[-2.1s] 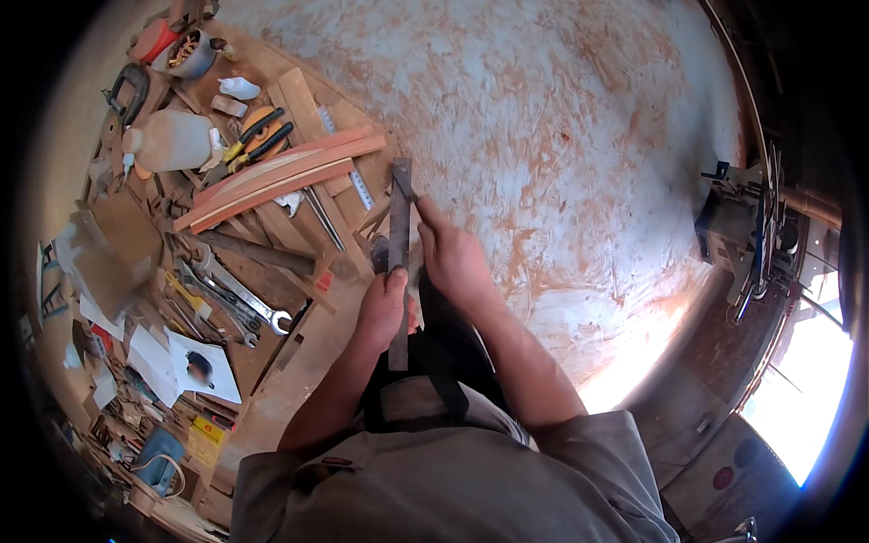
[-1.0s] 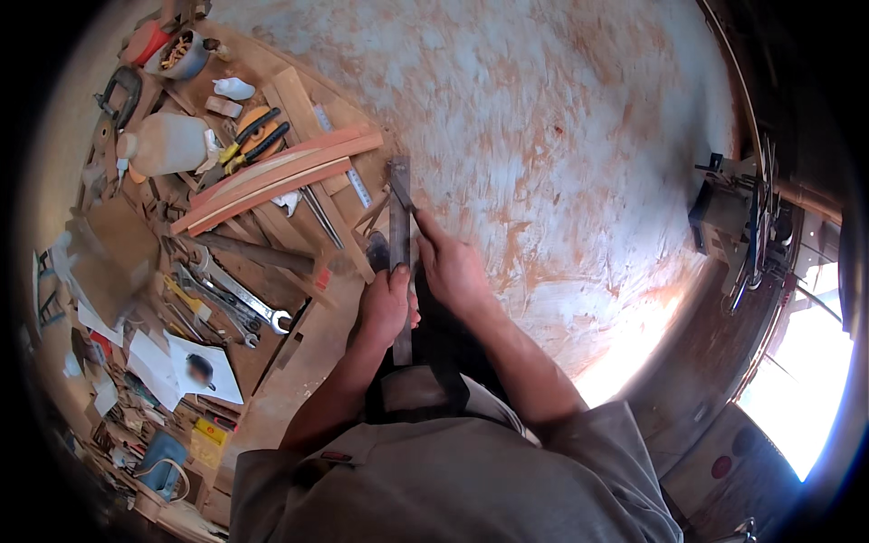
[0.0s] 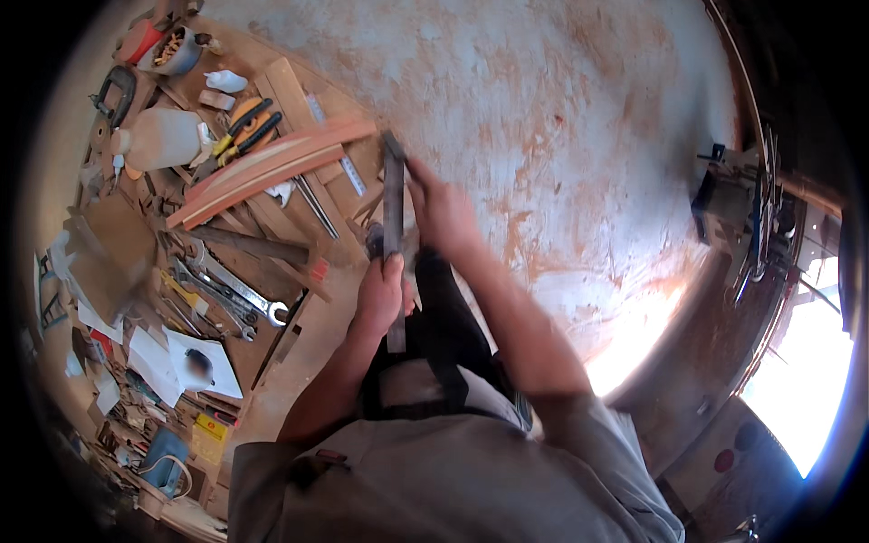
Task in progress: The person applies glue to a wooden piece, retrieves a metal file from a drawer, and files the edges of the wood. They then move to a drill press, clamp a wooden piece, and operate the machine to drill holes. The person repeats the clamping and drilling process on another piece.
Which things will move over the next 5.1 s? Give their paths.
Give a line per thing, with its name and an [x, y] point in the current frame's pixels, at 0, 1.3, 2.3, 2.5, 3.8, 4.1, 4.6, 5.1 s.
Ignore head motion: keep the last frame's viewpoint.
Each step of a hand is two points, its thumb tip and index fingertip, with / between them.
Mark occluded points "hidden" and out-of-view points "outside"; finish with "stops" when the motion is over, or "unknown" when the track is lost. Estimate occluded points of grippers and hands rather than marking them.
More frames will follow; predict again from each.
metal file with wooden handle: [402, 156] [415, 168] [411, 192] [408, 175] [411, 188] [414, 185] [416, 180] [405, 159]
right hand: [416, 186]/[414, 162] [424, 199]/[424, 175] [426, 212]/[423, 187] [422, 200]/[421, 177] [424, 218]/[424, 193] [425, 213]/[424, 188] [431, 212]/[428, 186] [418, 186]/[416, 159]

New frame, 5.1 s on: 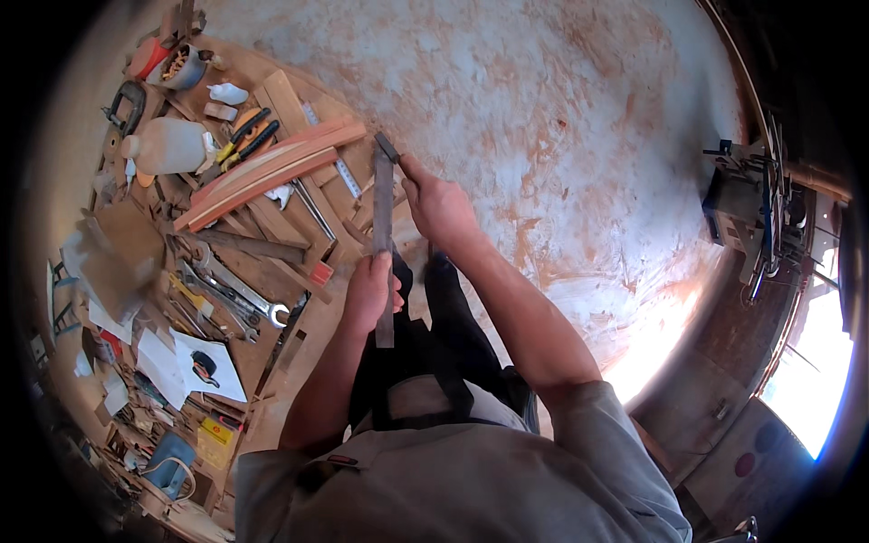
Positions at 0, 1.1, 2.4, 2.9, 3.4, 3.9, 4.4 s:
metal file with wooden handle: [396, 159] [427, 189] [398, 183] [382, 161] [383, 172] [393, 189] [389, 157]
left hand: [384, 254]/[390, 268] [357, 250]/[384, 251] [376, 247]/[391, 265] stops
right hand: [409, 184]/[408, 158] [441, 222]/[445, 196] [409, 207]/[409, 182] [396, 193]/[396, 165] [396, 204]/[396, 179] [406, 216]/[403, 189] [402, 183]/[403, 161]

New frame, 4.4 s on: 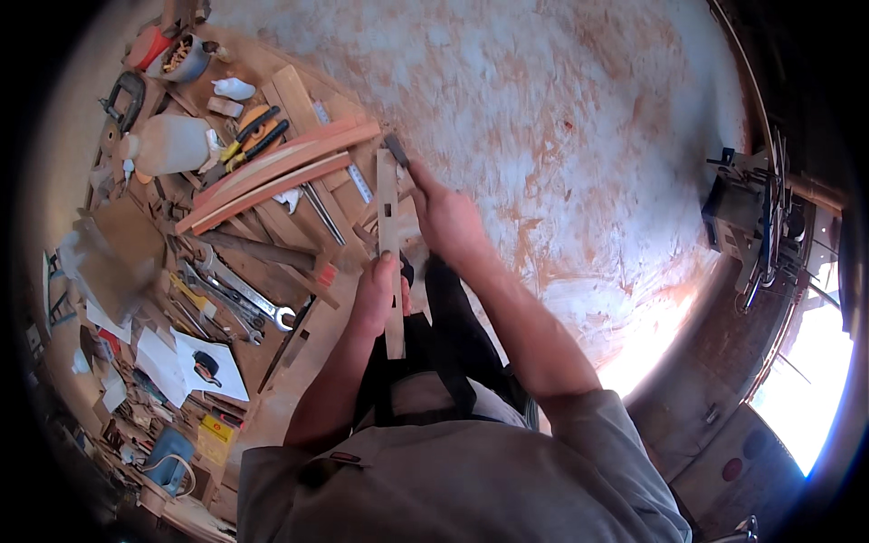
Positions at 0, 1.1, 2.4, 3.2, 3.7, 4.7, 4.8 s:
dark wooden rail with mortises: [390, 248] [388, 244] [384, 259] [392, 254] [354, 327] [369, 433] [369, 433]
metal file with wooden handle: [405, 163] [397, 161] [401, 205] [411, 159] [431, 223] [314, 327] [307, 327]
left hand: [386, 252]/[401, 267] [387, 253]/[400, 266] [372, 253]/[400, 269] [377, 252]/[404, 267] [363, 355]/[363, 351] [374, 438]/[380, 436] [375, 439]/[381, 437]
right hand: [418, 191]/[419, 167] [411, 188]/[410, 163] [419, 237]/[416, 210] [426, 185]/[426, 164] [441, 258]/[445, 255] [325, 326]/[320, 319] [318, 323]/[309, 317]

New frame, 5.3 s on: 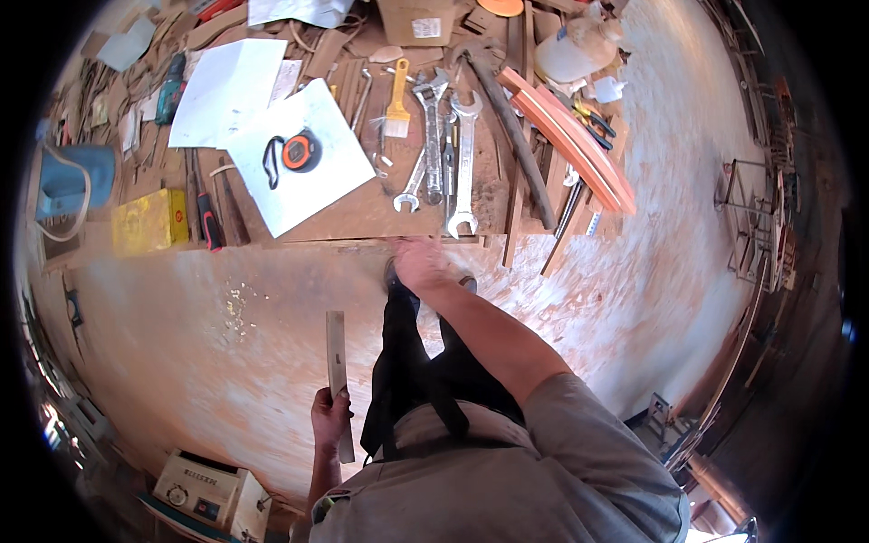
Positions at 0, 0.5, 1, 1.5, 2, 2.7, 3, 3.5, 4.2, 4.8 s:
dark wooden rail with mortises: [338, 383] [342, 359] [619, 261] [726, 212] [760, 160] [758, 90] [762, 74] [753, 50] [748, 35] [745, 21]
wooden workbench drawer: [376, 246] [403, 246] [403, 246] hidden hidden hidden hidden hidden hidden hidden
left hand: [345, 391]/[343, 393] [347, 379]/[343, 372] [618, 282]/[610, 278] [730, 209]/[719, 228] [754, 147]/[747, 167] [754, 91]/[748, 87] [757, 73]/[757, 67] [748, 45]/[743, 39] [737, 22]/[735, 23] [737, 14]/[735, 14]
right hand: [400, 247]/[385, 229] [401, 265]/[390, 250] [551, 344]/[550, 342] [733, 241]/[724, 231] [773, 169]/[764, 164] [767, 93]/[762, 91] [768, 76]/[763, 75] [762, 56]/[757, 52] [758, 42]/[755, 40] [754, 28]/[750, 24]

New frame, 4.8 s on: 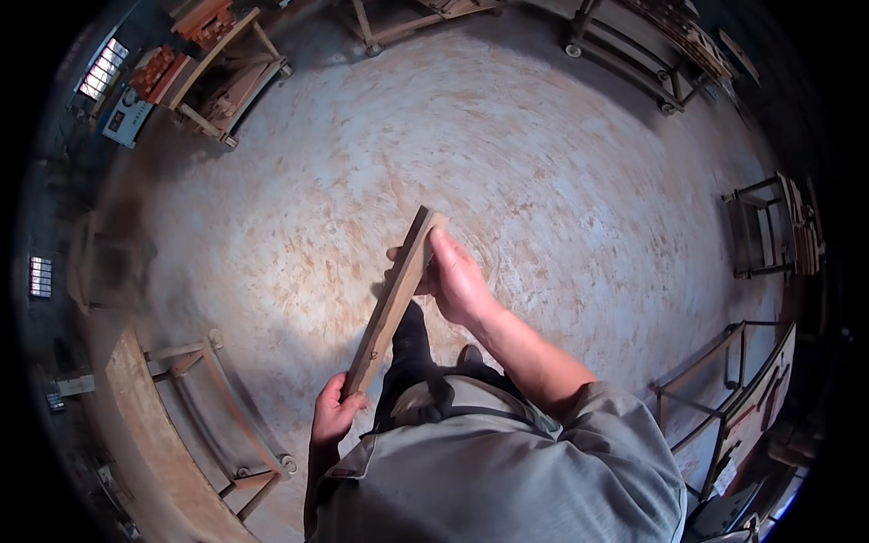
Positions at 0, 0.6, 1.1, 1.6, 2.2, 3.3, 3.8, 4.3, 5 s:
dark wooden rail with mortises: [392, 305] [348, 96] [321, 23] outside outside outside outside outside outside
left hand: [362, 396]/[360, 378] [296, 161]/[287, 144] [281, 67]/[274, 58] [282, 12]/[278, 6] outside outside outside outside outside
right hand: [438, 227]/[410, 240] [380, 52]/[379, 58] outside/[345, 2] outside outside outside outside outside outside

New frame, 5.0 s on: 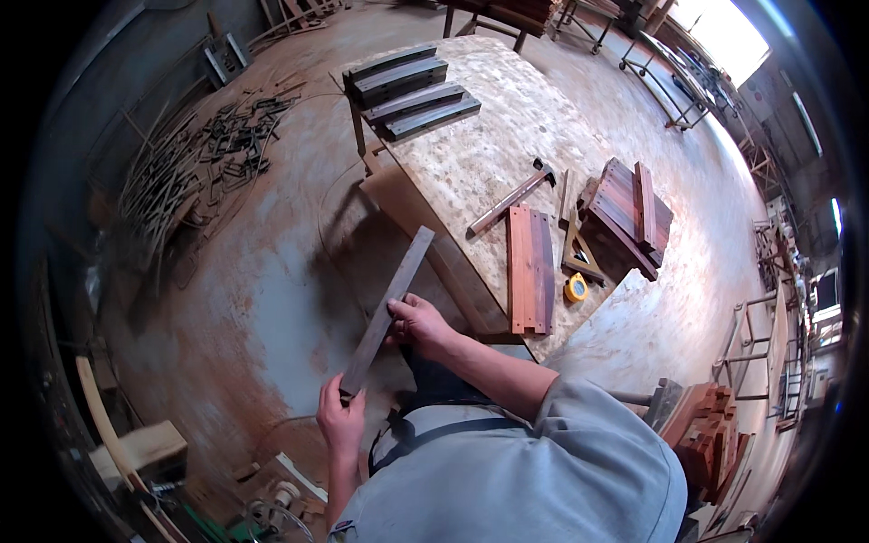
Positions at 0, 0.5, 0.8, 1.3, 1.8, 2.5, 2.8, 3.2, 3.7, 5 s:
dark wooden rail with mortises: [387, 311] [415, 200] [442, 182] [432, 147] [426, 128] [422, 125] [420, 118] [415, 116] [417, 111] hidden
left hand: [358, 393]/[340, 376] [334, 235]/[326, 219] [360, 140]/[356, 126] [370, 134]/[372, 139] [368, 128]/[372, 132] [366, 122]/[368, 129] [367, 123]/[370, 129] [374, 131]/[367, 119] [376, 132]/[371, 116] [523, 448]/[549, 446]
right hand: [392, 299]/[390, 303] [418, 194]/[416, 199] [446, 177]/[444, 180] [431, 140]/[435, 148] [425, 123]/[430, 129] [421, 121]/[437, 128] [418, 113]/[429, 122] [412, 110]/[421, 119] [402, 168]/[404, 175] [559, 488]/[563, 468]

